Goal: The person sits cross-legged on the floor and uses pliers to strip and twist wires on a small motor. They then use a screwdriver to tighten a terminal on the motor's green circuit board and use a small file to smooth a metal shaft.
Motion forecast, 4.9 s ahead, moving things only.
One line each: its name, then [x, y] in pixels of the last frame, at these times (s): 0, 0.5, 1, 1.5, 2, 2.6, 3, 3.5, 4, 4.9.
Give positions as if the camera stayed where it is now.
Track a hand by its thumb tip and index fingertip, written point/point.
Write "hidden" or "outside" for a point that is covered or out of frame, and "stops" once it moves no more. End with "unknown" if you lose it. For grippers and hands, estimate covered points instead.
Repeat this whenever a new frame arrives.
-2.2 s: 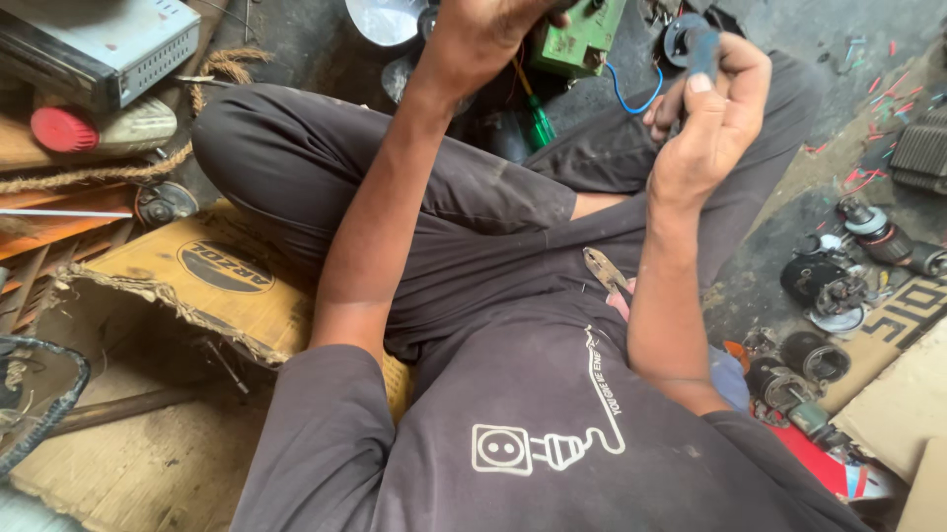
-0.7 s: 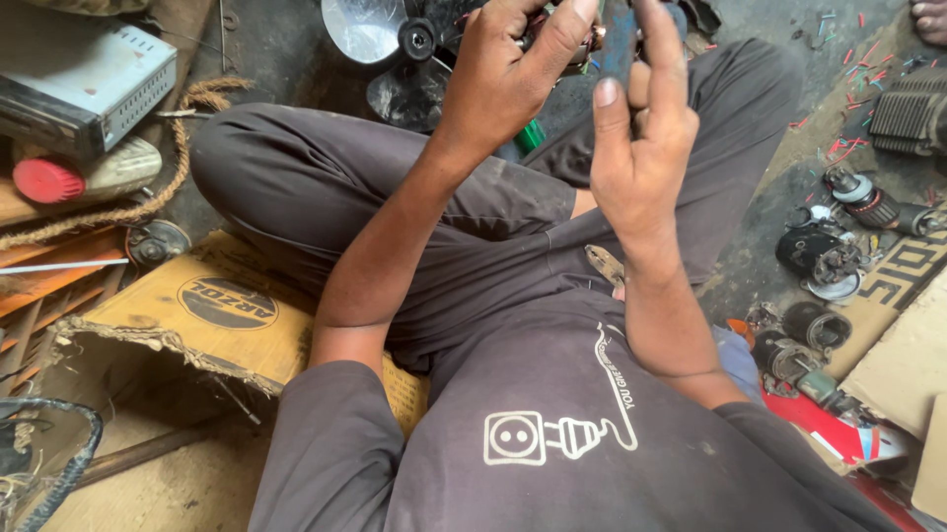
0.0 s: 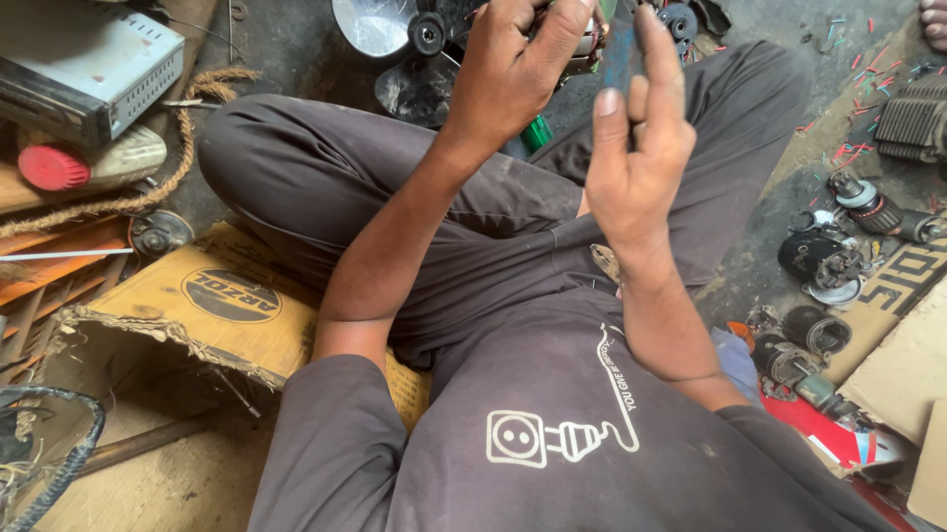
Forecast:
motor armature with metal shaft: [570, 35] [571, 40] [575, 40] [571, 41] [573, 49] [553, 30] [562, 42] [568, 46] [561, 50] [549, 45]
small flat blue file: [618, 53] [644, 55] [631, 50] [623, 50] [638, 50] [600, 76] [615, 34] [621, 37] [617, 33] [607, 47]
left hand: outside/[582, 20] [598, 1]/[597, 21] [610, 0]/[606, 25] [584, 6]/[595, 27] [589, 9]/[595, 42] outside/[560, 29] [567, 2]/[576, 30] [576, 15]/[583, 32] [570, 14]/[569, 27] [542, 3]/[558, 21]
right hand: [609, 90]/[657, 30] [626, 98]/[709, 34] [627, 87]/[679, 30] [616, 81]/[667, 25] [632, 79]/[677, 32] [608, 107]/[642, 52] [615, 58]/[650, 2] [621, 62]/[657, 8] [620, 57]/[663, 3] [605, 84]/[645, 25]

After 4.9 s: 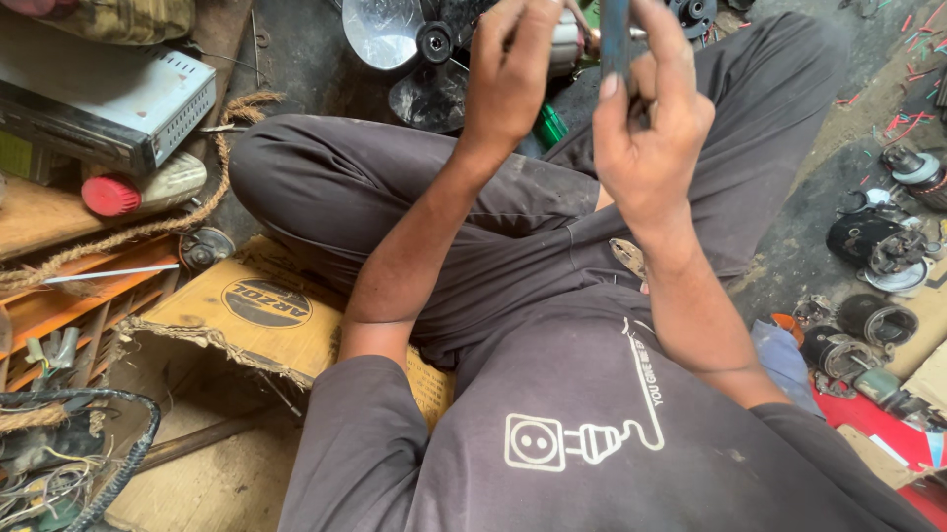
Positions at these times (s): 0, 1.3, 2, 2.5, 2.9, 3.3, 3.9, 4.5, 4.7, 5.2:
motor armature with metal shaft: [556, 40] [559, 42] [551, 36] [549, 36] [549, 34] [550, 41] [555, 45] [556, 39] [539, 32] [552, 30]
small flat blue file: [614, 37] [633, 46] [613, 39] [608, 48] [606, 42] [605, 44] [613, 58] [612, 47] [598, 56] [607, 12]
left hand: outside/[565, 14] [550, 6]/[547, 37] [531, 1]/[540, 28] outside/[538, 29] outside/[539, 25] [532, 4]/[536, 37] [532, 4]/[538, 36] outside/[533, 36] outside/[517, 30] outside/[538, 31]
right hand: [616, 74]/[651, 10] [633, 71]/[677, 9] [612, 66]/outside [611, 81]/[649, 9] [609, 73]/[647, 6] [610, 66]/[645, 2] [612, 88]/[650, 21] [610, 78]/[650, 15] [602, 93]/[629, 33] [606, 27]/outside

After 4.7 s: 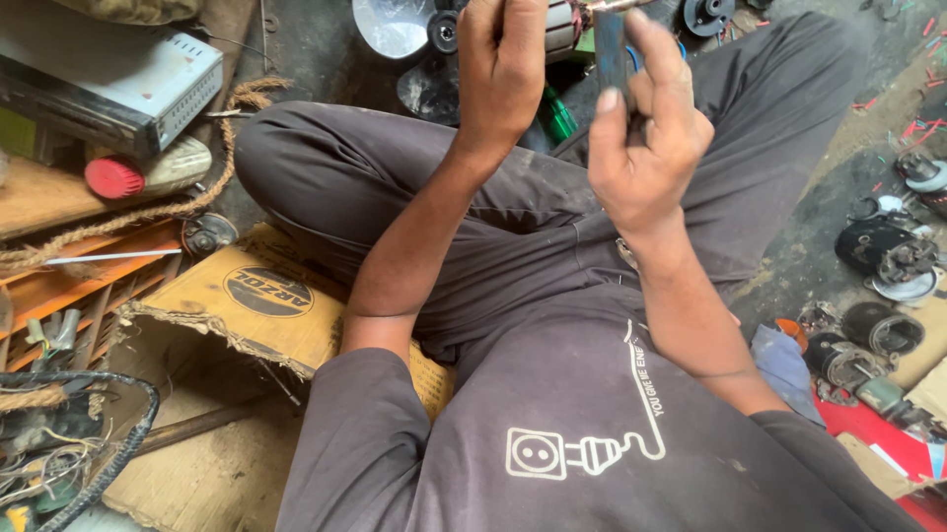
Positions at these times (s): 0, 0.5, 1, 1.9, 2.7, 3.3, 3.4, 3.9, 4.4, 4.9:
motor armature with metal shaft: [552, 25] [565, 24] [559, 23] [555, 17] [553, 18] [591, 56] [587, 57] [577, 53] [563, 44] [579, 51]
small flat blue file: [611, 52] [622, 6] [628, 6] [627, 49] [653, 27] [658, 14] [648, 24] [653, 28] [663, 59] [635, 18]
left hand: outside/[529, 22] outside/[551, 24] outside/[553, 11] outside/[562, 4] outside/[538, 32] [594, 12]/[610, 15] [587, 14]/[607, 23] [565, 3]/[590, 20] outside/[576, 5] [573, 14]/[586, 17]
right hand: [614, 90]/[645, 28] [621, 22]/outside [631, 37]/outside [641, 77]/[665, 14] [659, 68]/[705, 7] [661, 33]/outside [649, 57]/outside [654, 57]/outside [663, 99]/[696, 44] [637, 43]/outside

